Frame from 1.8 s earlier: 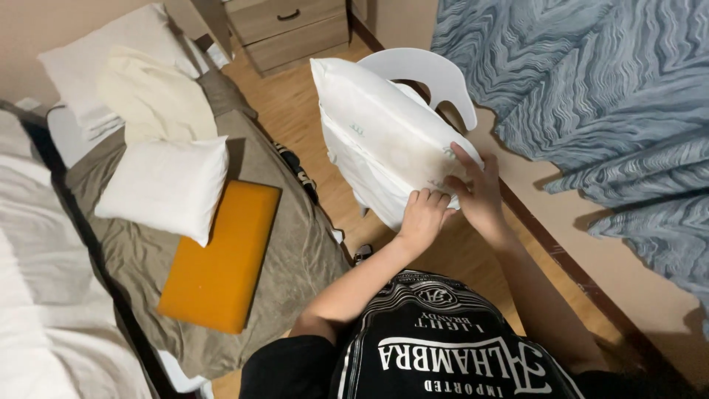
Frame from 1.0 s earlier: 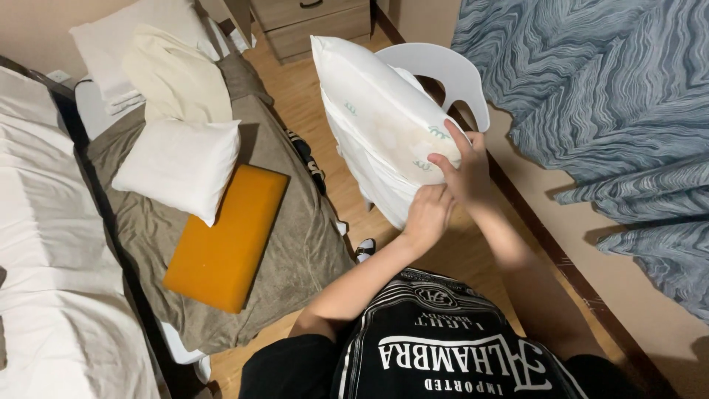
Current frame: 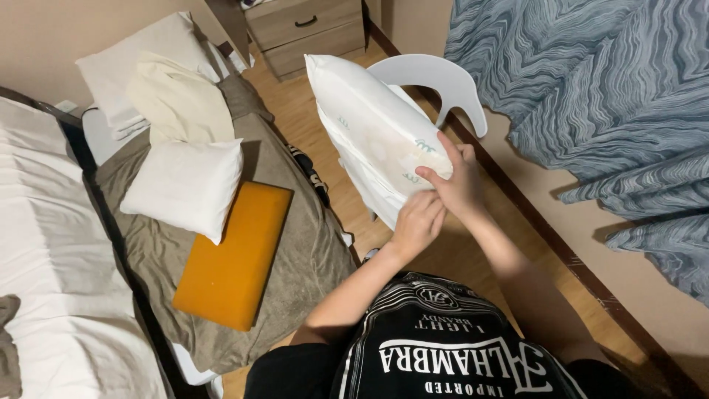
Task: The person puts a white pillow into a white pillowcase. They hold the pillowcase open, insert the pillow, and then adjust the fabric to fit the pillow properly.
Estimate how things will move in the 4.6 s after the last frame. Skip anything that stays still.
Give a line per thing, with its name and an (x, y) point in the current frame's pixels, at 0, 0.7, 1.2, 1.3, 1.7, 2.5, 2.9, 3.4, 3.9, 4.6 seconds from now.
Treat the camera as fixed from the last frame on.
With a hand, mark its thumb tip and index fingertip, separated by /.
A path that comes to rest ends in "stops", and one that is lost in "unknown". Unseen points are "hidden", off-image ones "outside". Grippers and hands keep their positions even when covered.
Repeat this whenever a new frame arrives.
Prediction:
white pillow with green logos: (377, 122) (370, 129) (369, 125) (367, 126) (365, 122) (359, 119) (356, 122) (360, 123) (364, 131) (389, 148)
white pillowcase: (368, 186) (362, 181) (361, 178) (361, 180) (361, 181) (359, 185) (351, 178) (347, 173) (359, 190) (374, 203)
left hand: (446, 208)/(448, 204) (432, 193)/(427, 162) (425, 192)/(424, 176) (425, 192)/(423, 173) (423, 186)/(420, 169) (421, 177)/(411, 164) (419, 192)/(407, 173) (419, 197)/(408, 157) (361, 179)/(347, 160) (353, 166)/(338, 142)
right hand: (417, 172)/(440, 136) (429, 217)/(437, 203) (433, 217)/(436, 205) (430, 217)/(436, 205) (414, 229)/(413, 215) (433, 204)/(430, 197) (425, 195)/(422, 182) (431, 158)/(423, 145) (398, 183)/(414, 139) (432, 199)/(443, 157)

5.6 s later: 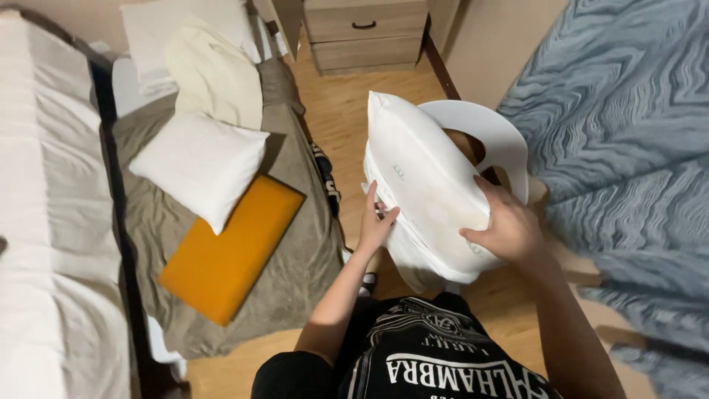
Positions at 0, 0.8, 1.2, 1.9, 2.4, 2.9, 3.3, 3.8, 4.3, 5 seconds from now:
white pillow with green logos: (430, 183) (482, 175) (468, 189) (488, 185) (507, 190) (509, 188) (518, 184) (519, 179) (527, 164) (530, 160)
white pillowcase: (404, 244) (425, 227) (420, 230) (471, 229) (483, 234) (472, 225) (476, 224) (477, 220) (528, 222) (545, 220)
left hand: (396, 210)/(374, 184) (440, 237)/(435, 234) (438, 242)/(430, 238) (437, 223)/(426, 215) (411, 222)/(398, 221) (392, 209)/(390, 209) (396, 212)/(392, 211) (397, 208)/(392, 204) (455, 191)/(434, 178) (555, 171)/(503, 136)
right hand: (460, 235)/(475, 177) (517, 226)/(519, 155) (481, 203)/(480, 153) (548, 183)/(500, 146) (469, 222)/(454, 161) (484, 211)/(464, 162) (489, 207)/(469, 155) (487, 207)/(466, 146) (512, 191)/(486, 130) (614, 178)/(585, 123)

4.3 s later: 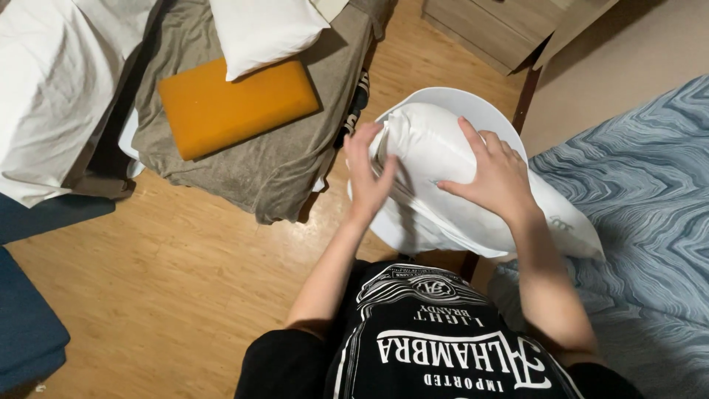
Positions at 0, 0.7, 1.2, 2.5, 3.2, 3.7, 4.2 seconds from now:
white pillow with green logos: (471, 177) (473, 172) (395, 143) (329, 169) (383, 201) (419, 220) (462, 212)
white pillowcase: (427, 222) (434, 222) (434, 222) (408, 198) (412, 167) (412, 167) (413, 235)
left hand: (395, 154)/(383, 125) (482, 194)/(467, 130) (486, 200)/(502, 152) (397, 209)/(392, 202) (454, 260)/(454, 222) (358, 194)/(340, 165) (387, 160)/(390, 153)
right hand: (439, 190)/(463, 121) (524, 239)/(550, 180) (532, 184)/(521, 170) (424, 191)/(425, 176) (434, 195)/(428, 178) (432, 262)/(442, 190) (480, 245)/(495, 173)

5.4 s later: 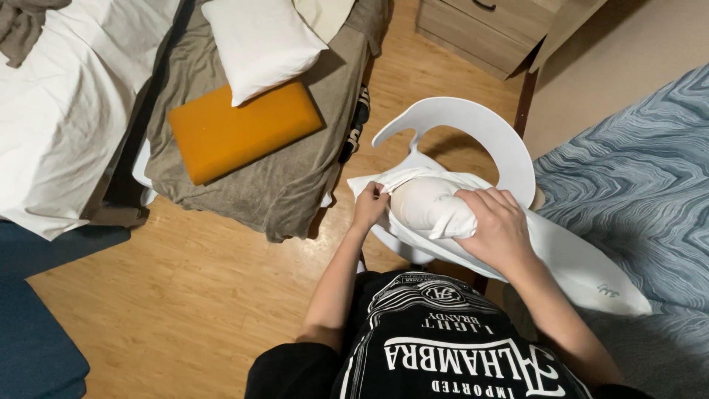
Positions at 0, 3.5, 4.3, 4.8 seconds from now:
white pillow with green logos: (504, 238) hidden hidden (529, 181)
white pillowcase: (404, 194) (431, 138) (394, 155) (398, 194)
left hand: (386, 193)/(384, 190) (392, 187)/(399, 202) (332, 204)/(329, 207) (400, 192)/(370, 155)

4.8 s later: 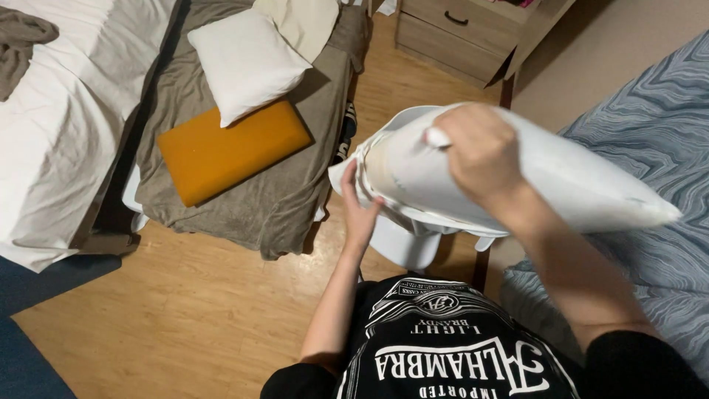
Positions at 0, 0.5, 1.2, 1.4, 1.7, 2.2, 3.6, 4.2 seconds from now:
white pillow with green logos: (504, 177) (458, 188) (373, 178) (364, 180) (330, 207) (327, 232) (327, 168) (335, 144)
white pillowcase: (382, 199) (400, 226) (428, 228) (428, 228) (425, 200) (389, 158) (376, 90) (401, 97)
white plastic chair: (415, 227) (415, 227) (415, 227) (415, 227) (415, 227) (450, 166) (432, 127) (391, 72)
left hand: (385, 198)/(354, 164) (396, 204)/(361, 156) (455, 217)/(458, 149) (443, 204)/(447, 158) (404, 203)/(396, 173) (355, 204)/(347, 215) (321, 165)/(329, 171) (311, 117)/(320, 116)
right hand: (454, 124)/(433, 131) (401, 202)/(401, 155) (459, 207)/(460, 160) (456, 201)/(464, 163) (468, 198)/(471, 175) (494, 198)/(516, 187) (489, 168)/(491, 166) (390, 108)/(377, 92)

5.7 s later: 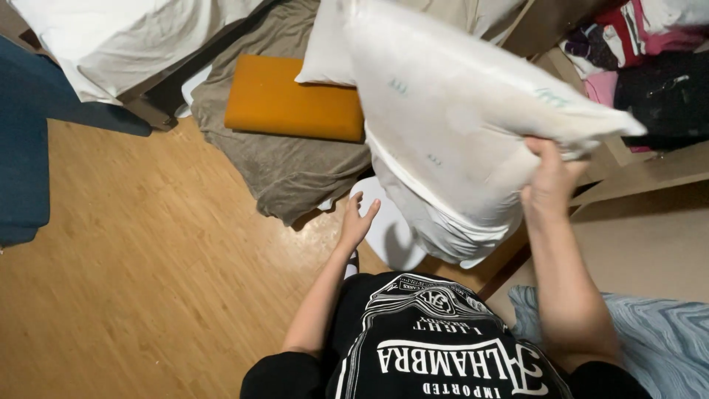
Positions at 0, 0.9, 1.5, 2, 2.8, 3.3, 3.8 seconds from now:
white pillow with green logos: (460, 122) (562, 151) (578, 182) (568, 183) (555, 185) (529, 231) (485, 215)
white pillowcase: (438, 222) (476, 255) (470, 266) (439, 248) (357, 199) (361, 194) (363, 155)
left hand: (378, 200)/(363, 192) (445, 184)/(433, 166) (440, 206)/(439, 187) (436, 183)/(437, 178) (421, 184)/(427, 207) (425, 200)/(421, 224) (406, 169)/(400, 166)
right hand: (528, 140)/(572, 124) (641, 202)/(705, 192) (693, 258)/outside unknown

